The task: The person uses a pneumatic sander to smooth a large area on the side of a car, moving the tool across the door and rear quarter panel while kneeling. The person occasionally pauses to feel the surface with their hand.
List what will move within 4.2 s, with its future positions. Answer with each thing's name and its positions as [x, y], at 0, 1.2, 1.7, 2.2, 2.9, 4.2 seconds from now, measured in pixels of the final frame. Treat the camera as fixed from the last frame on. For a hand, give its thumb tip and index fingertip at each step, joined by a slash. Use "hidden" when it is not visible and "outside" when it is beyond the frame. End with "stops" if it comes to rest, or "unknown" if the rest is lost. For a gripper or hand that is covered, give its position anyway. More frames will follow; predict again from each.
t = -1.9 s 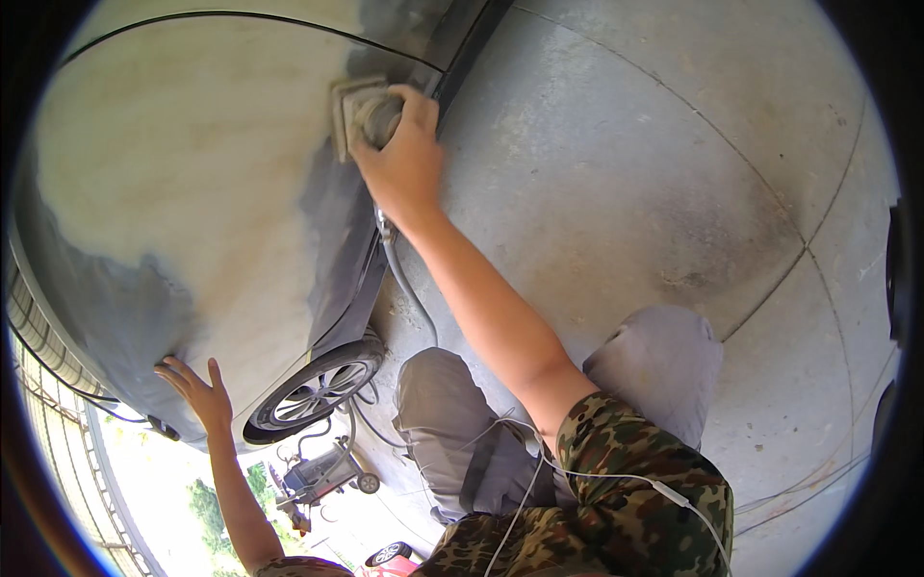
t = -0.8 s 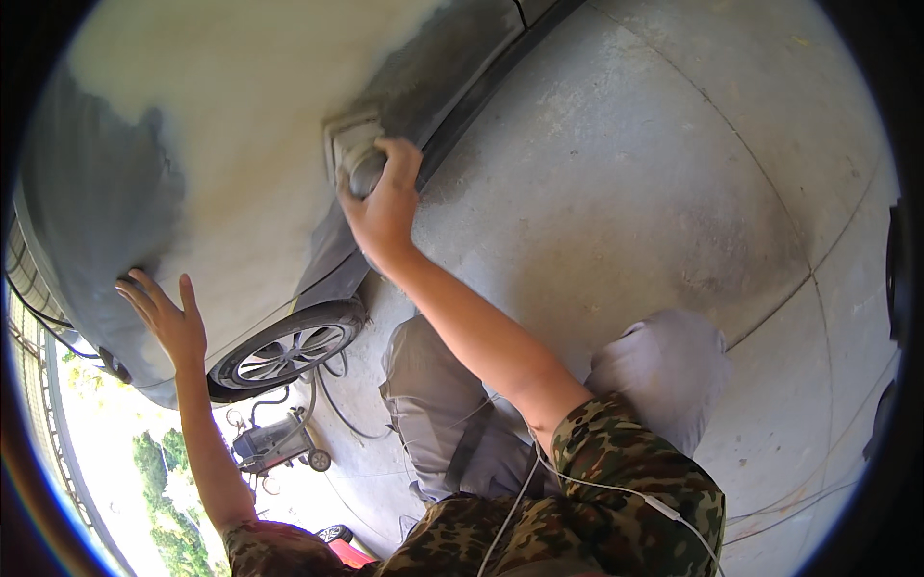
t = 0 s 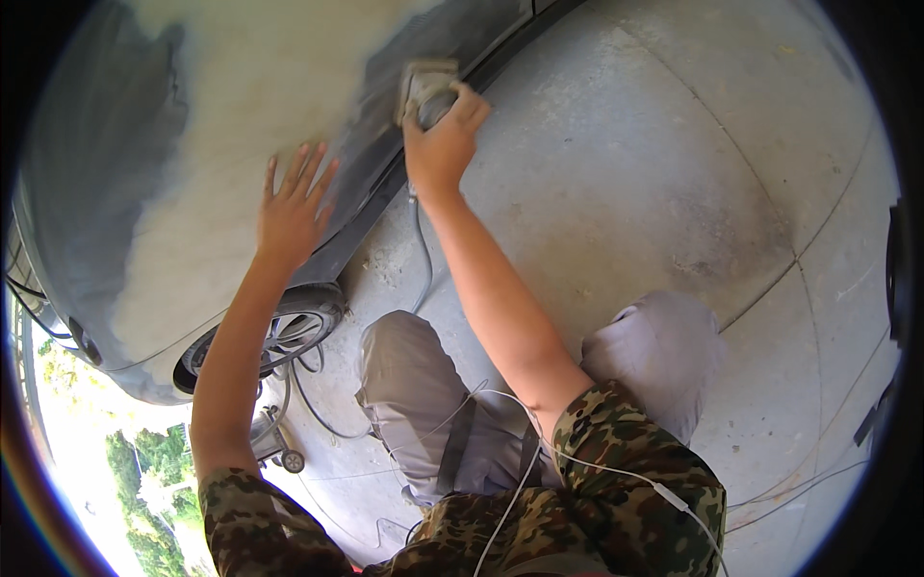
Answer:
pneumatic sander: [430, 92] [448, 84] [376, 192] [426, 224] [550, 202] [498, 56]
rear car door with filler patch: [238, 123] [238, 123] [238, 123] [238, 123] [264, 127] hidden
left hand: [328, 206]/[337, 160] [349, 225]/[358, 181] [314, 274]/[324, 242] [209, 345]/[188, 329] [81, 298]/[76, 285] unknown
right hand: [412, 105]/[454, 86] [433, 96]/[478, 78] [364, 204]/[396, 185] [416, 238]/[448, 223] [541, 204]/[589, 206] [497, 58]/[524, 47]

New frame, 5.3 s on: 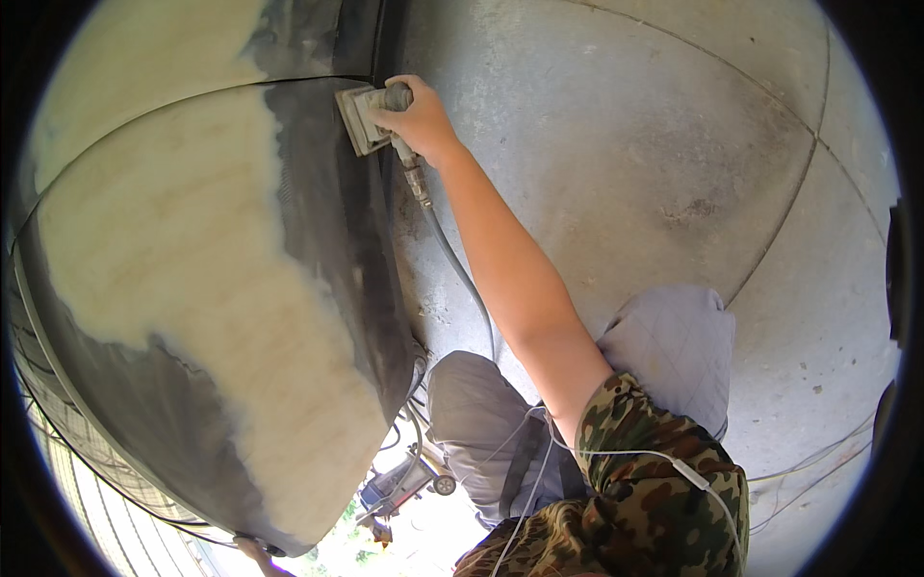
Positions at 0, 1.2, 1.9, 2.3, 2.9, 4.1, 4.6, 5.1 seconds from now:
pneumatic sander: [374, 114] [354, 111] [356, 132] [388, 202] [367, 202] [389, 261] [381, 240] [379, 226]
right hand: [370, 117]/[387, 87] [352, 115]/[374, 83] [355, 140]/[374, 104] [384, 212]/[403, 181] [366, 210]/[383, 179] [387, 269]/[405, 242] [378, 243]/[400, 215] [376, 232]/[398, 204]

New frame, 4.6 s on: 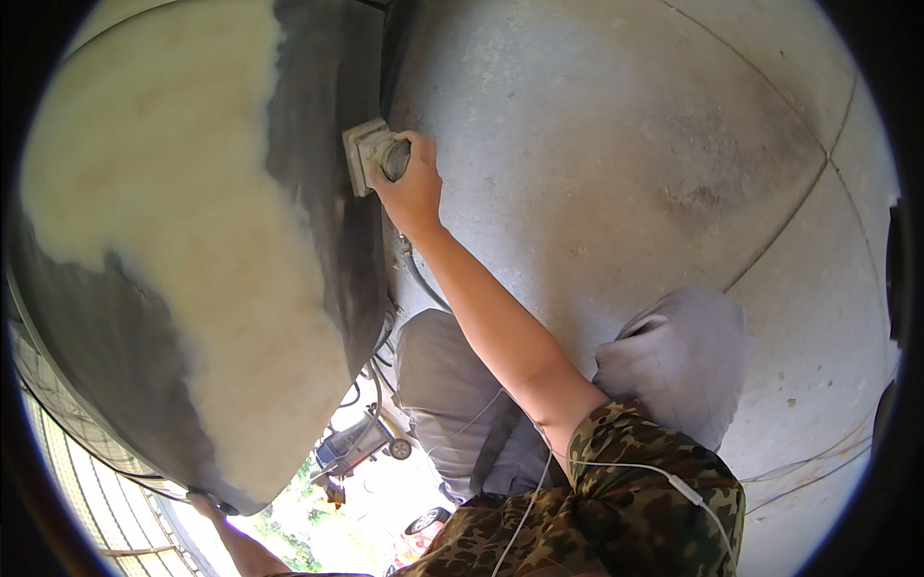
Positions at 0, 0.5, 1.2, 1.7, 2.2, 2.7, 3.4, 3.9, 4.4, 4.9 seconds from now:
pneumatic sander: [375, 156] [375, 141] [365, 84] [376, 47] [376, 77] [410, 187] [402, 230] [402, 144] [400, 232] [404, 251]
rear car door with filler patch: hidden hidden [194, 233] [194, 234] [194, 235] [252, 276] [250, 280] [243, 270] [248, 287] [257, 299]
right hand: [372, 159]/[401, 132] [371, 147]/[400, 121] [360, 84]/[394, 57] [367, 47]/[406, 22] [368, 77]/[403, 55] [403, 195]/[431, 173] [396, 232]/[420, 213] [397, 145]/[425, 124] [396, 237]/[422, 215] [397, 255]/[422, 235]

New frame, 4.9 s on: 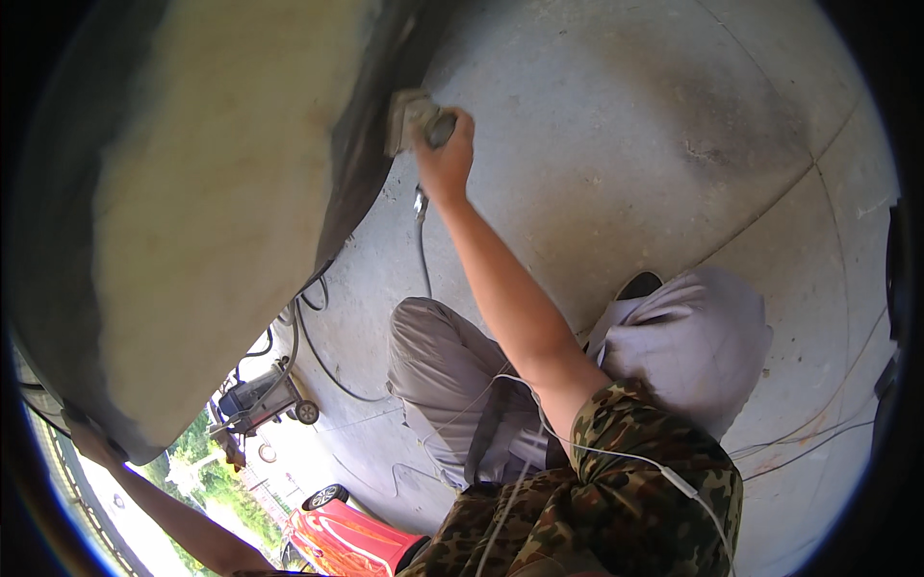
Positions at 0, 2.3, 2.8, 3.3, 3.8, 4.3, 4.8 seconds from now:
pneumatic sander: [419, 123] [373, 220] [384, 215] [381, 208] [371, 186] [375, 168] [387, 136]
rear car door with filler patch: [202, 188] hidden hidden hidden [189, 197] [179, 184] [178, 168]
right hand: [410, 123]/[444, 111] [362, 228]/[396, 209] [364, 228]/[399, 211] [362, 218]/[401, 199] [362, 192]/[403, 171] [364, 174]/[407, 158] [374, 143]/[422, 123]

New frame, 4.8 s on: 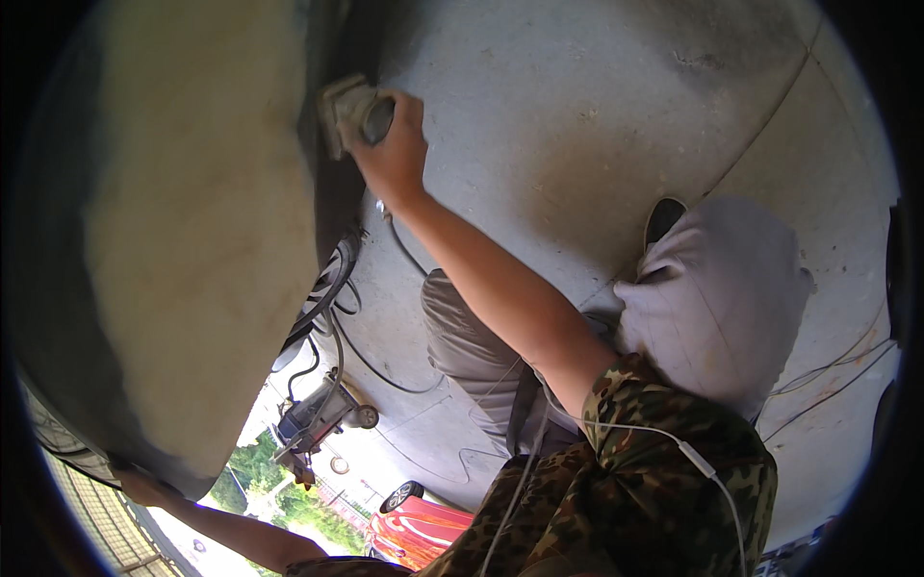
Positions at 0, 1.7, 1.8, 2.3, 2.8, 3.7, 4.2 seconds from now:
pneumatic sander: [355, 115] outside outside [363, 39] outside outside [367, 1]
rear car door with filler patch: [185, 209] [160, 195] [160, 197] [154, 190] [154, 186] [130, 140] [152, 191]
left hand: [117, 462]/[110, 457] [121, 475]/[118, 476] [121, 474]/[119, 474] [120, 471]/[121, 470] [119, 474]/[123, 471] [118, 468]/[125, 467] [118, 477]/[126, 476]
right hand: [344, 126]/[385, 94] outside outside [348, 45]/[391, 18] outside outside [358, 7]/outside

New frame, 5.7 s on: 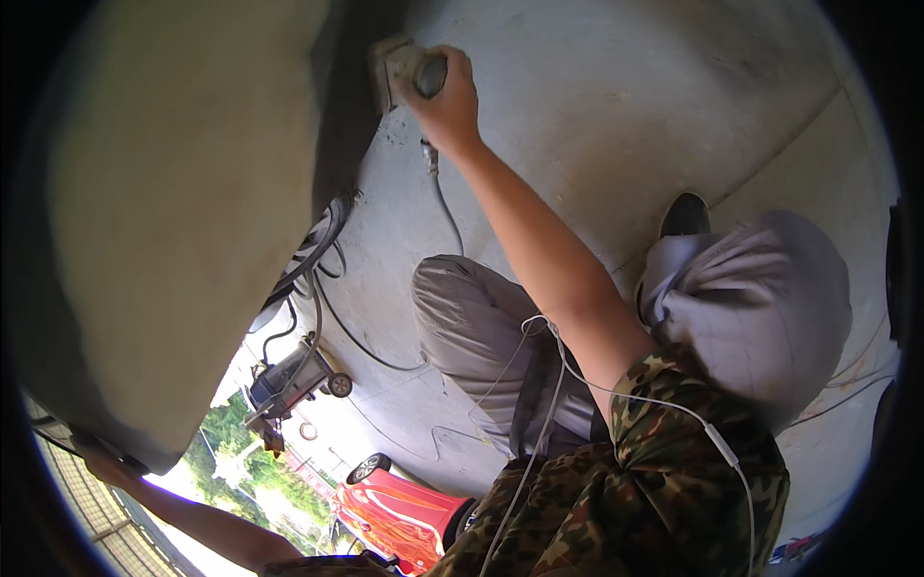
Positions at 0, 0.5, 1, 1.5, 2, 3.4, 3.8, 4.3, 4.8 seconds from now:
pneumatic sander: [407, 74] [352, 215] [325, 227] outside [381, 21] outside hidden hidden hidden
rear car door with filler patch: [173, 202] [176, 219] [166, 205] [169, 183] [179, 108] [149, 62] [189, 0] [157, 17] [152, 20]
left hand: [76, 434]/[75, 423] [72, 436]/[75, 429] [74, 436]/[74, 431] [76, 442]/[70, 434] [87, 428]/[76, 431] [87, 398]/[85, 403] [72, 322]/[68, 331] [67, 304]/[62, 314] [66, 297]/[61, 308]
right hand: [395, 86]/[431, 55] [356, 230]/[371, 192] [337, 249]/[342, 213] outside [378, 44]/outside outside unknown

